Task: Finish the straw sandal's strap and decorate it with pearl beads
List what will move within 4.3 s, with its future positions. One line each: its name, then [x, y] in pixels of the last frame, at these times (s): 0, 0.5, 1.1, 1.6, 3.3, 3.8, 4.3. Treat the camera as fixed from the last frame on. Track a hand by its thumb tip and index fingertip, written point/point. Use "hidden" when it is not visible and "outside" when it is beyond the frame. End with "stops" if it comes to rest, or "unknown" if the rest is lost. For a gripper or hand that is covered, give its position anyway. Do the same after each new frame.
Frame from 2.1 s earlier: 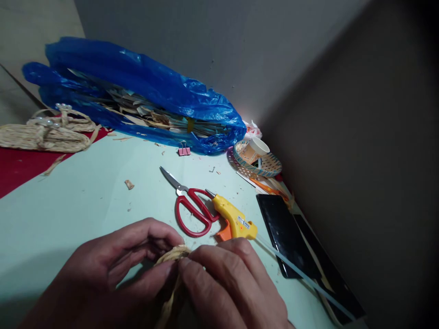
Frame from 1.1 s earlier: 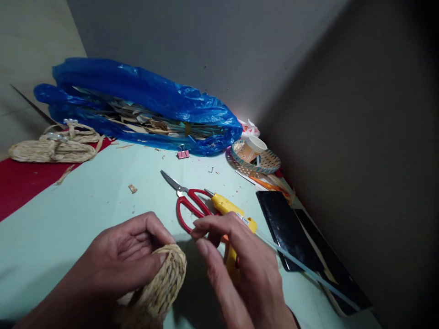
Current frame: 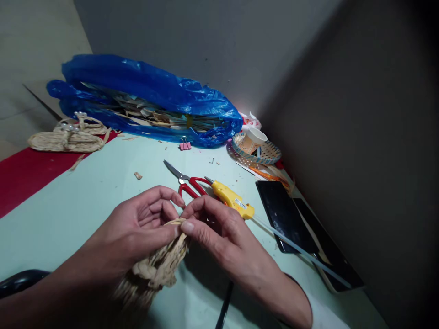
woven straw sandal: [154, 270] [157, 269] [157, 270] [158, 254] [175, 219] [173, 231] [171, 238]
left hand: [191, 223]/[181, 205] [189, 230]/[177, 212] [188, 208]/[187, 195] [184, 200]/[179, 187] unknown
right hand: [176, 221]/[183, 226] [170, 226]/[184, 234] [189, 207]/[193, 199] [181, 221]/[183, 221] [211, 211]/[208, 208] [221, 199]/[211, 194] [221, 207]/[205, 204]

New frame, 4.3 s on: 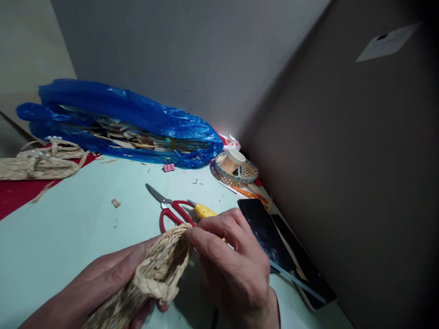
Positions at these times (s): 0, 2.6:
woven straw sandal: [147, 279] [68, 229]
right hand: [200, 238]/[183, 237] [215, 248]/[211, 280]

